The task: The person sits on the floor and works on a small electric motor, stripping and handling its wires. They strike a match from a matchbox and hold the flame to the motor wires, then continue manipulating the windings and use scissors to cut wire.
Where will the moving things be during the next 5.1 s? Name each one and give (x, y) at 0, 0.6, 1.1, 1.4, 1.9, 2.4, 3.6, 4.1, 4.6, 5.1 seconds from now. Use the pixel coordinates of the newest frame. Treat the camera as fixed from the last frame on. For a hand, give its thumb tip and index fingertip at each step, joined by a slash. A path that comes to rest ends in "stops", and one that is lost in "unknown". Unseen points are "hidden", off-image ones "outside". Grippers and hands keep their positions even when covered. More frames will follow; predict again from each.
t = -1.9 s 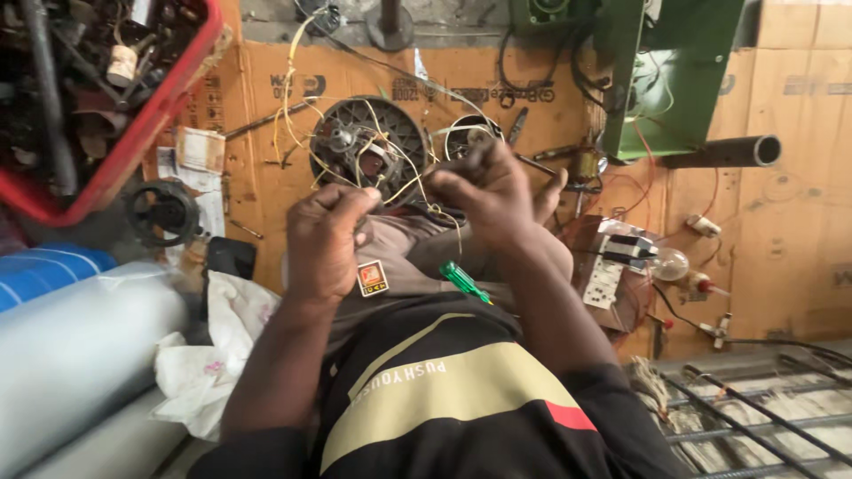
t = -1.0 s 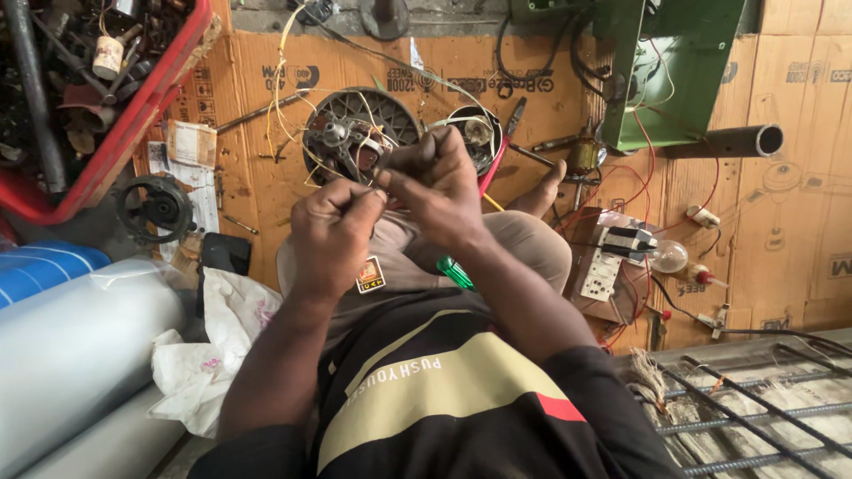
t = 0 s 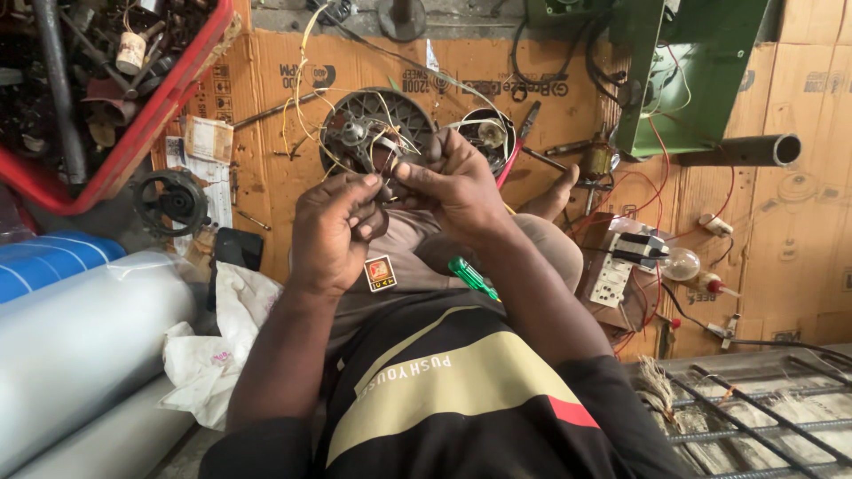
pale yellow motor lead wire: (383, 176) (409, 203) (372, 204) (375, 204) (395, 205) (398, 208) (391, 205) (359, 198) (352, 207) (352, 207)
long yellow wire: (300, 117) (300, 117) (300, 117) (300, 117) (300, 117) (300, 117) (300, 117) (300, 117) (289, 174) (305, 189)
left hand: (368, 182)/(372, 191) (409, 218)/(410, 231) (374, 213)/(376, 212) (376, 216)/(380, 228) (386, 217)/(391, 223) (406, 227)/(406, 234) (389, 221)/(389, 230) (351, 211)/(354, 212) (234, 171)/(239, 179) (342, 166)/(326, 170)
right hand: (406, 166)/(435, 155) (434, 203)/(470, 188) (708, 127)/(758, 121) (499, 194)/(530, 187) (426, 204)/(461, 198) (417, 207)/(451, 192) (407, 200)/(440, 189) (611, 95)/(611, 93) (487, 137)/(489, 121) (386, 172)/(383, 154)

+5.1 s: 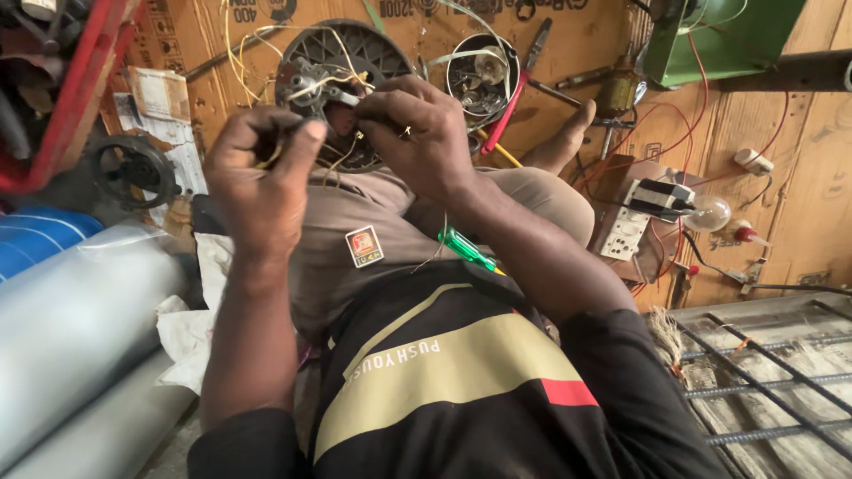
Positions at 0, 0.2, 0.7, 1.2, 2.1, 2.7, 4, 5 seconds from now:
long yellow wire: (270, 157) (311, 158) (323, 148) (327, 146) (348, 145) (355, 143) (389, 122) (400, 104)
left hand: (315, 122)/(296, 129) (349, 132)/(326, 133) (363, 126)/(338, 130) (366, 127)/(343, 132) (387, 128)/(363, 133) (386, 126)/(367, 131) (360, 124)/(357, 99) (391, 127)/(396, 106)
right hand: (368, 123)/(362, 102) (376, 124)/(370, 99) (390, 124)/(385, 99) (398, 119)/(402, 104) (414, 124)/(410, 106) (435, 122)/(432, 111) (415, 127)/(412, 109) (417, 99)/(419, 87)

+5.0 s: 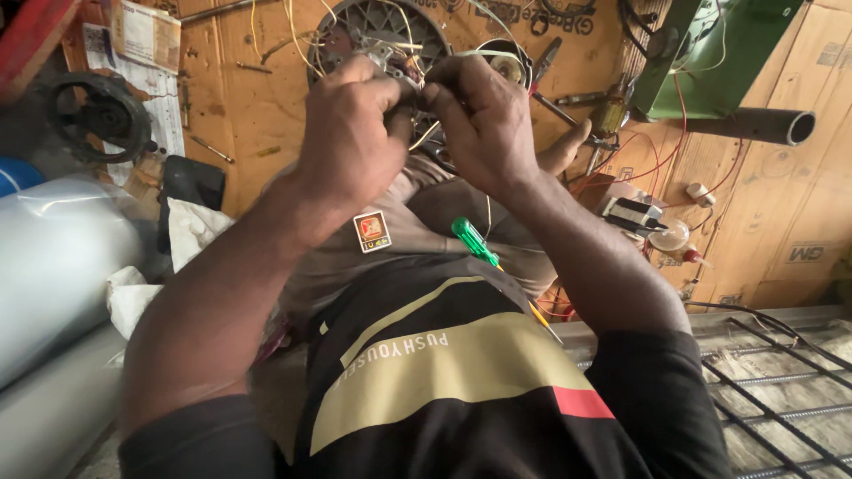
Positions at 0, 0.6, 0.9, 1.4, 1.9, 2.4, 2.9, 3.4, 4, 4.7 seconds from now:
left hand: (403, 115)/(412, 94) (410, 118)/(415, 102) (407, 120)/(411, 105) (410, 121)/(412, 107) (419, 118)/(417, 103) (414, 111)/(421, 95) (419, 114)/(423, 99) (421, 109)/(426, 94) (429, 110)/(432, 95) (432, 107)/(435, 89)
right hand: (434, 91)/(438, 80) (450, 101)/(444, 96) (430, 131)/(429, 101) (421, 119)/(421, 98) (417, 72)/(416, 95) (428, 115)/(420, 92) (420, 89)/(427, 95) (444, 104)/(437, 80) (422, 73)/(415, 88) (421, 111)/(416, 88)

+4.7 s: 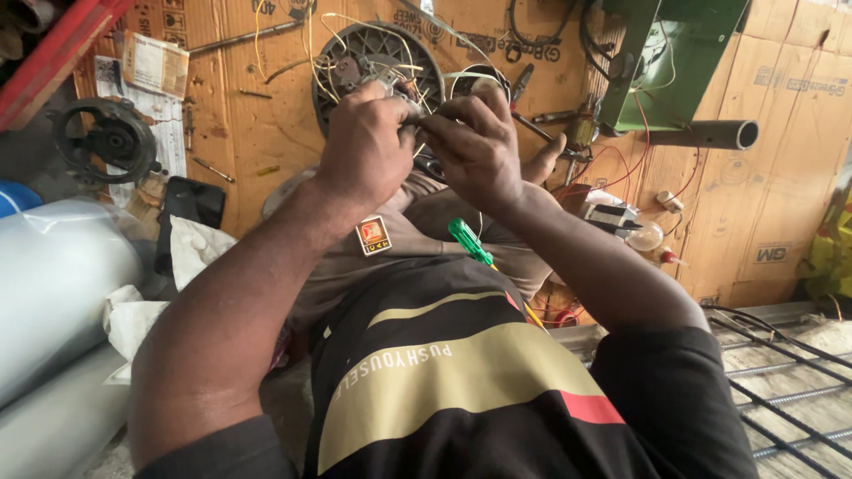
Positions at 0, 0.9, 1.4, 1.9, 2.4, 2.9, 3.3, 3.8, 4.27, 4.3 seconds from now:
right hand: (413, 126)/(409, 105) (424, 136)/(413, 105) (407, 110)/(407, 108) (421, 131)/(418, 107) (416, 115)/(409, 109) (416, 124)/(411, 101) (403, 119)/(394, 103) (419, 121)/(415, 98) (406, 93)/(400, 108) (414, 92)/(406, 104)

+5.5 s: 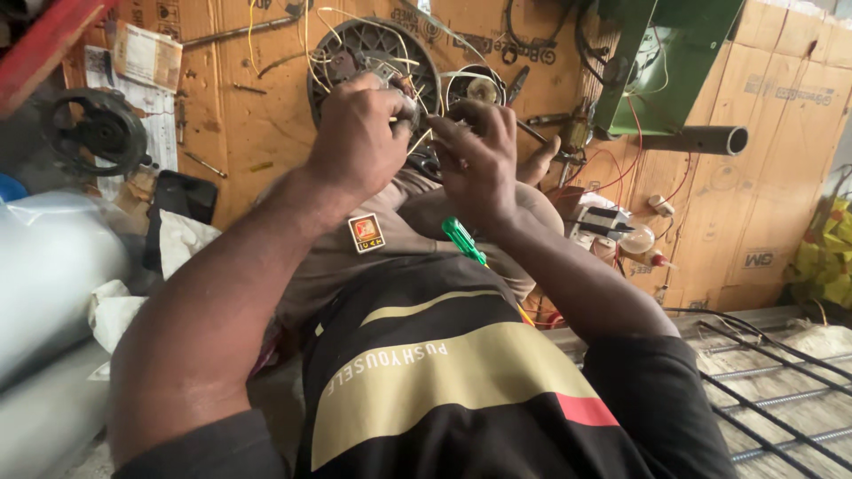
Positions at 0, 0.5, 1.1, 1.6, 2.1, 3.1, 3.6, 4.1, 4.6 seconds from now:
black-handled scissors: hidden hidden hidden hidden hidden (406, 180) (386, 155) (382, 146) (377, 148)
white binding strip: hidden hidden hidden hidden hidden (478, 184) (461, 182) stops
left hand: (421, 112)/(421, 99) (420, 116)/(418, 102) (416, 117)/(417, 102) (377, 129)/(386, 106) (324, 108)/(323, 87) (367, 118)/(365, 99) (369, 116)/(369, 99) (367, 112)/(367, 97) (331, 60)/(308, 34)
right hand: (423, 126)/(419, 87) (409, 96)/(393, 103) (405, 121)/(405, 101) (404, 162)/(400, 147) (374, 169)/(386, 145) (397, 236)/(430, 218) (361, 205)/(405, 196) (359, 202)/(412, 195) (353, 201)/(401, 192)

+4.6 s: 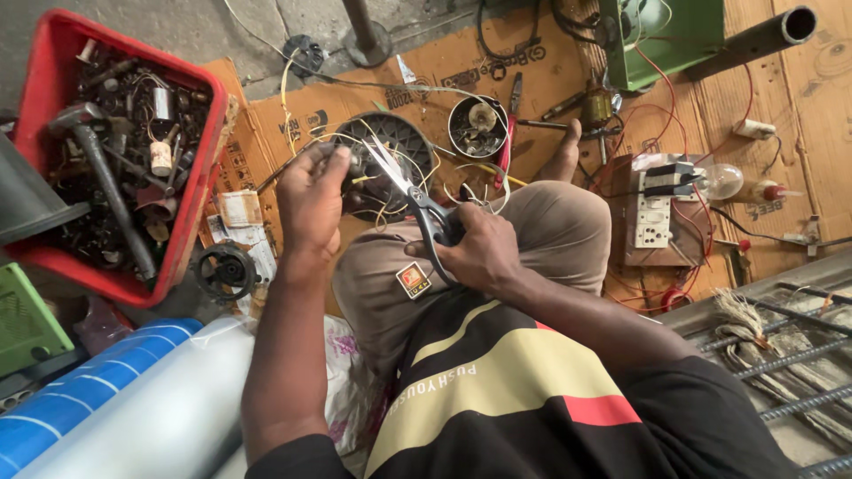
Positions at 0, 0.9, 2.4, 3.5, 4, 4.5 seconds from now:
black-handled scissors: (418, 200) (495, 165) (509, 181) (500, 193) (455, 209) (360, 214)
white binding strip: (498, 200) hidden (576, 133) (527, 140) (506, 146) (392, 153)
left hand: (353, 151)/(334, 139) (379, 173)/(376, 162) (363, 173)/(348, 176) (325, 217)/(312, 208) unknown
right hand: (411, 252)/(455, 228) (472, 194)/(495, 180) (507, 240)/(530, 217) (562, 207)/(567, 188) (505, 203)/(501, 191) (426, 158)/(423, 150)

